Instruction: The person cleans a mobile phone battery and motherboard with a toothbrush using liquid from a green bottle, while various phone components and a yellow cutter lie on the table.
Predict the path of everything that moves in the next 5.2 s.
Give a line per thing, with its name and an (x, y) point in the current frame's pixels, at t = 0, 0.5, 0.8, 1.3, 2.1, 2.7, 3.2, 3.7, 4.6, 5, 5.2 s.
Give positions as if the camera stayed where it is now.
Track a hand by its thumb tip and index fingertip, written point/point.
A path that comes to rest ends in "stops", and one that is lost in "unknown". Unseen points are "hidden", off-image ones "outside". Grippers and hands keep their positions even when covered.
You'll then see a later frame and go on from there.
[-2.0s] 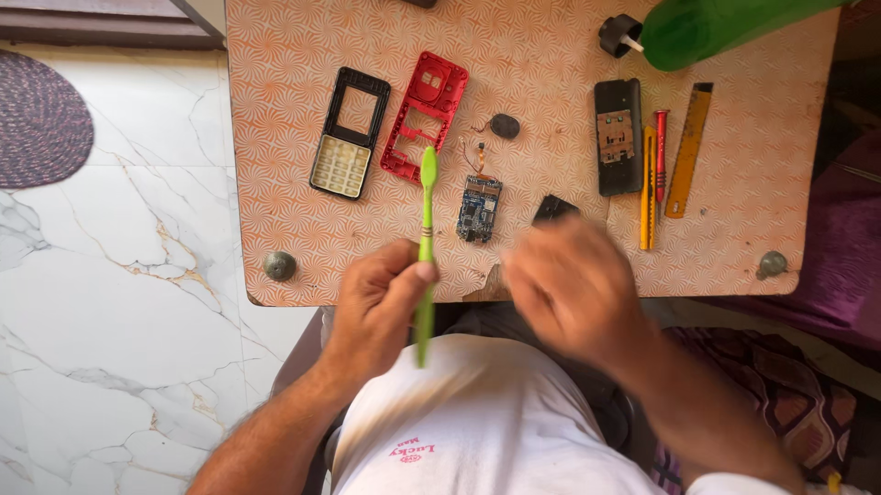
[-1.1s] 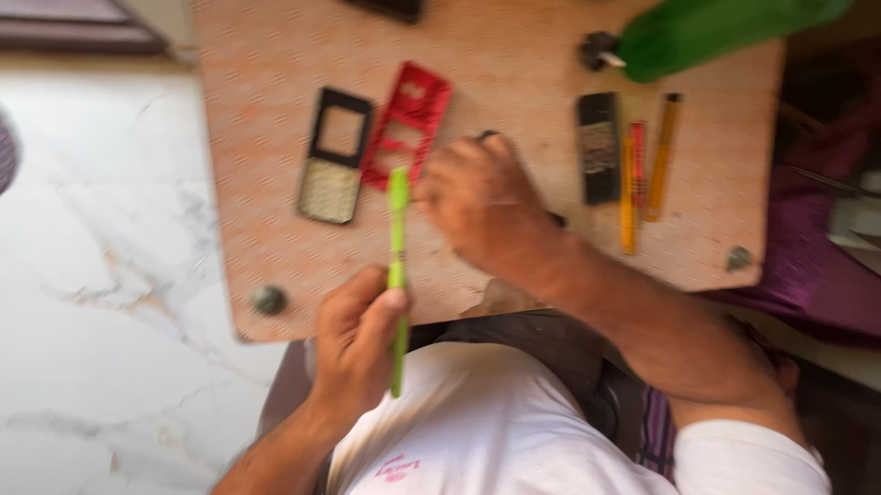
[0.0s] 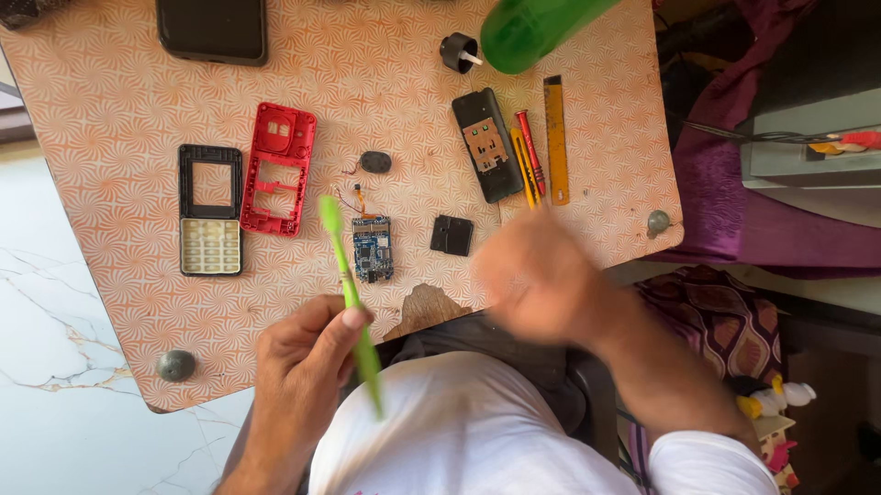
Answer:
green toothbrush: (352, 302) (462, 285) (514, 267) (520, 237) (544, 240) (514, 252) (473, 238) (482, 230) (471, 248) (485, 266) (483, 262)
phone motherboard: (372, 249) (372, 249) (372, 249) (377, 234) (378, 251) (371, 270) (378, 276) (380, 272) (377, 287) (374, 300) (379, 295)
left hand: (354, 314)/(371, 325) (423, 303)/(422, 312) (372, 250)/(330, 228) (398, 235)/(357, 210) (393, 227)/(385, 210) (363, 260)/(380, 217) (376, 271)/(392, 219) (379, 266)/(397, 219) (375, 285)/(393, 231) (375, 300)/(396, 246) (376, 291)/(400, 242)
right hand: (485, 267)/(485, 261) (468, 330)/(484, 310) (544, 279)/(554, 263) (555, 241)/(550, 227) (593, 252)/(581, 240) (558, 265)/(553, 247) (510, 242)/(505, 226) (510, 236)/(507, 219) (513, 261)/(513, 244) (516, 279)/(517, 263) (520, 274)/(519, 256)

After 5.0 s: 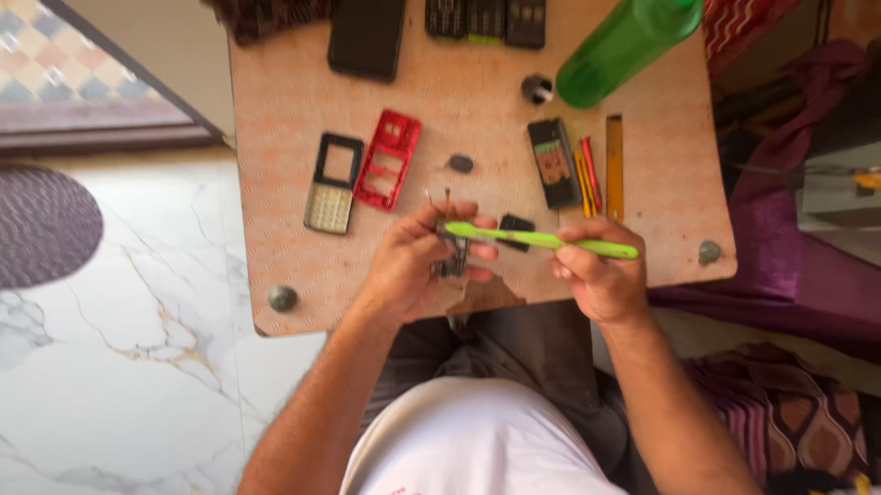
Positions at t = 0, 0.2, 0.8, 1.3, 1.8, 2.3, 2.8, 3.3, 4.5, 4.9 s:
green toothbrush: (540, 239) (538, 236) (540, 237) (531, 229) (526, 244) (526, 245) (525, 246) (528, 243) (534, 250) (531, 264)
phone motherboard: (450, 250) (455, 248) (445, 234) (447, 235) (448, 233) (446, 232) stops
left hand: (453, 247)/(475, 209) (454, 240)/(478, 208) (432, 206)/(470, 196) (412, 181)/(477, 201) (408, 180)/(470, 210) (394, 183)/(469, 206) (402, 182)/(471, 208) (401, 183)/(470, 209) (389, 180)/(459, 204) (387, 178)/(456, 203)
right hand: (564, 252)/(566, 238) (568, 249)/(568, 233) (566, 243)/(565, 229) (550, 243)/(548, 231) (550, 244)/(550, 233) (552, 247)/(552, 232) (546, 248)/(545, 237) (549, 247)/(549, 237) (562, 255)/(560, 242) (549, 269)/(551, 253)

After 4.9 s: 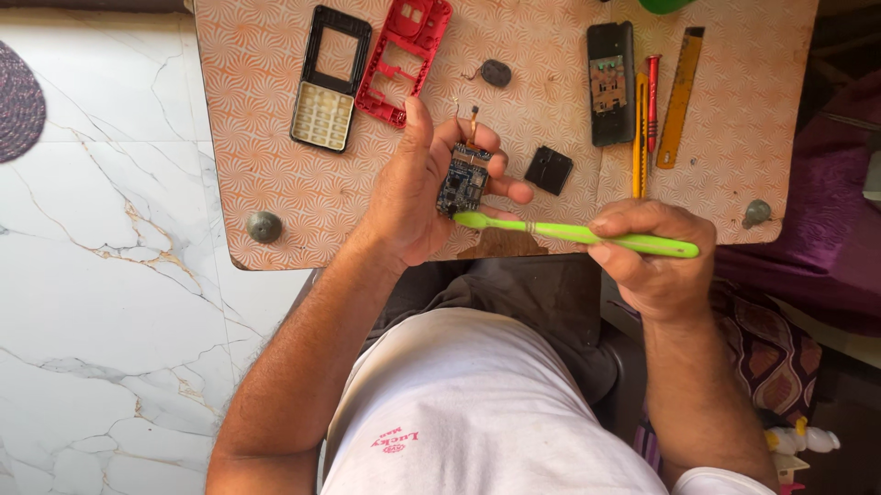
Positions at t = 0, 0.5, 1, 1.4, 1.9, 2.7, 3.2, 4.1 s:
green toothbrush: (571, 234) (581, 208) (596, 204) (582, 207) (622, 209) (575, 195) (581, 199) (570, 204)
phone motherboard: (463, 182) (462, 185) (464, 186) (467, 189) stops
left hand: (397, 100)/(486, 144) (398, 103)/(490, 147) (400, 104)/(498, 148) (406, 109)/(499, 157) (410, 114)/(505, 162) (423, 118)/(521, 137) (405, 109)/(510, 126) (405, 109)/(512, 130)
right hand: (594, 243)/(600, 223) (605, 231)/(608, 212) (614, 230)/(619, 211) (612, 229)/(616, 209) (656, 222)/(655, 203) (615, 214)/(619, 193) (619, 214)/(621, 195) (599, 222)/(602, 204)

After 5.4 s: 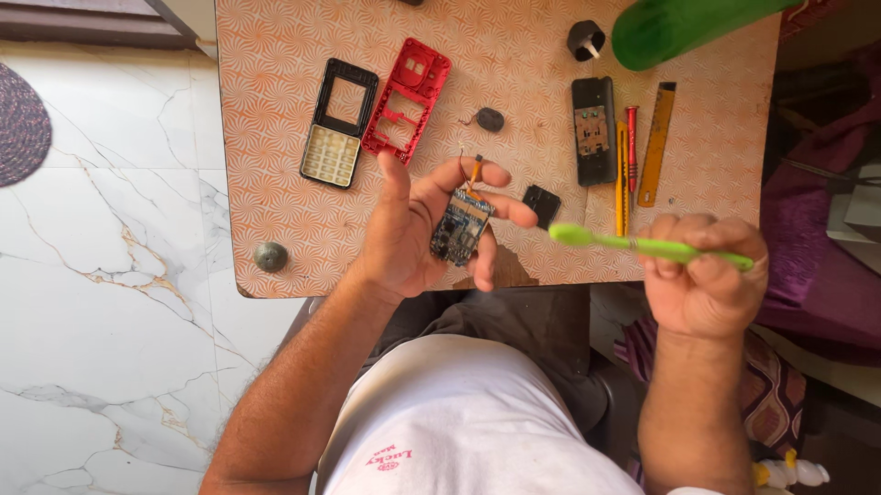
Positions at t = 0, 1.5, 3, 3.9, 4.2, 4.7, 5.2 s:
green toothbrush: (650, 247) (571, 249) (519, 176) (467, 210) (548, 189) (557, 242) (557, 241)
phone motherboard: (461, 227) (463, 212) (462, 209) (457, 221) (456, 225) (455, 234) (462, 235)
left hand: (377, 154)/(499, 177) (462, 173)/(494, 170) (423, 198)/(417, 119) (499, 268)/(498, 274) (469, 247)/(492, 230) (476, 253)/(494, 225) (477, 250)/(496, 232)
right hand: (694, 267)/(694, 252) (602, 263)/(607, 252) (498, 227)/(529, 199) (493, 267)/(483, 256) (609, 260)/(581, 224) (607, 250)/(603, 237) (609, 241)/(608, 231)

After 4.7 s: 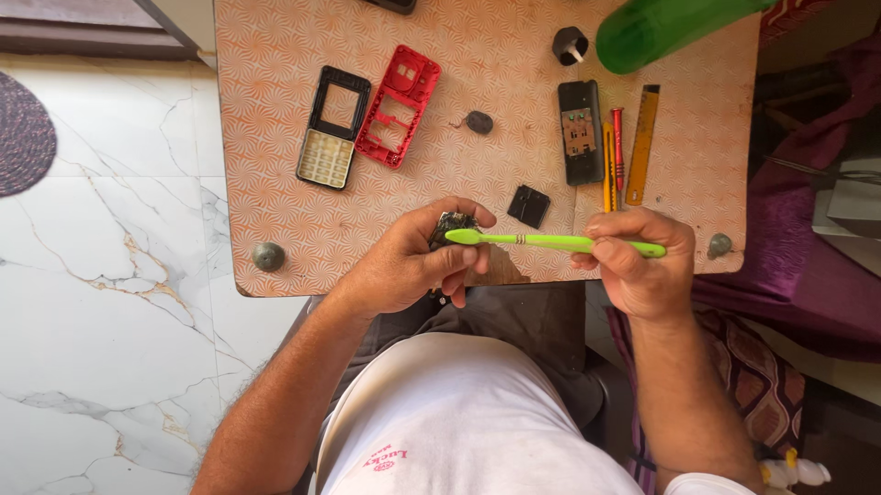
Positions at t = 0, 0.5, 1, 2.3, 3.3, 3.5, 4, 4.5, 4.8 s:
green toothbrush: (553, 242) (553, 241) (564, 240) (542, 234) (559, 225) (558, 245) (560, 261) stops
left hand: (474, 253)/(491, 226) (475, 251)/(493, 233) (476, 252)/(489, 229) (479, 237)/(486, 226) (478, 238)/(490, 217) (477, 240)/(487, 195) (472, 244)/(479, 188) stops
right hand: (602, 249)/(598, 236) (604, 240)/(602, 229) (627, 251)/(626, 233) (548, 246)/(551, 236) (564, 237)/(568, 231) (576, 259)/(580, 246) (575, 271)/(578, 263) stops

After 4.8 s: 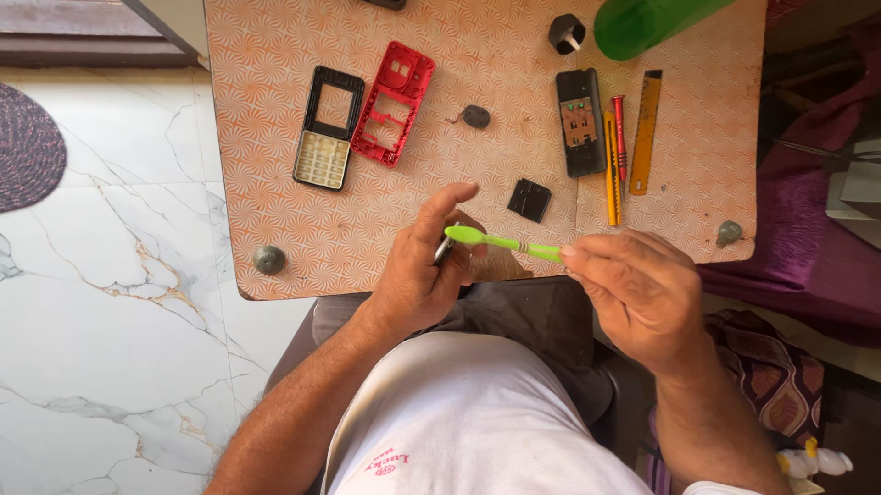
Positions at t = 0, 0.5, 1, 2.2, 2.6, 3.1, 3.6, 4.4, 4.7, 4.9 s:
green toothbrush: (555, 254) (553, 262) (548, 263) (560, 249) (516, 234) (520, 228) (531, 223) (531, 218) (516, 217) (538, 213)
phone motherboard: (446, 245) (444, 247) (447, 244) (439, 236) (429, 227) (435, 225) (439, 226) (437, 228) stops
left hand: (463, 245)/(468, 185) (466, 244)/(467, 186) (465, 244)/(468, 185) (458, 242)/(463, 181) (460, 229)/(471, 186) (459, 227)/(470, 186) (463, 227)/(476, 191) (476, 267)/(478, 195) stops
right hand: (568, 266)/(575, 257) (565, 274)/(569, 262) (564, 275)/(569, 264) (567, 263)/(570, 258) (535, 246)/(533, 238) (529, 244)/(527, 232) (534, 233)/(536, 227) (546, 218)/(541, 219) (540, 222)/(536, 221) (538, 216)/(543, 215)

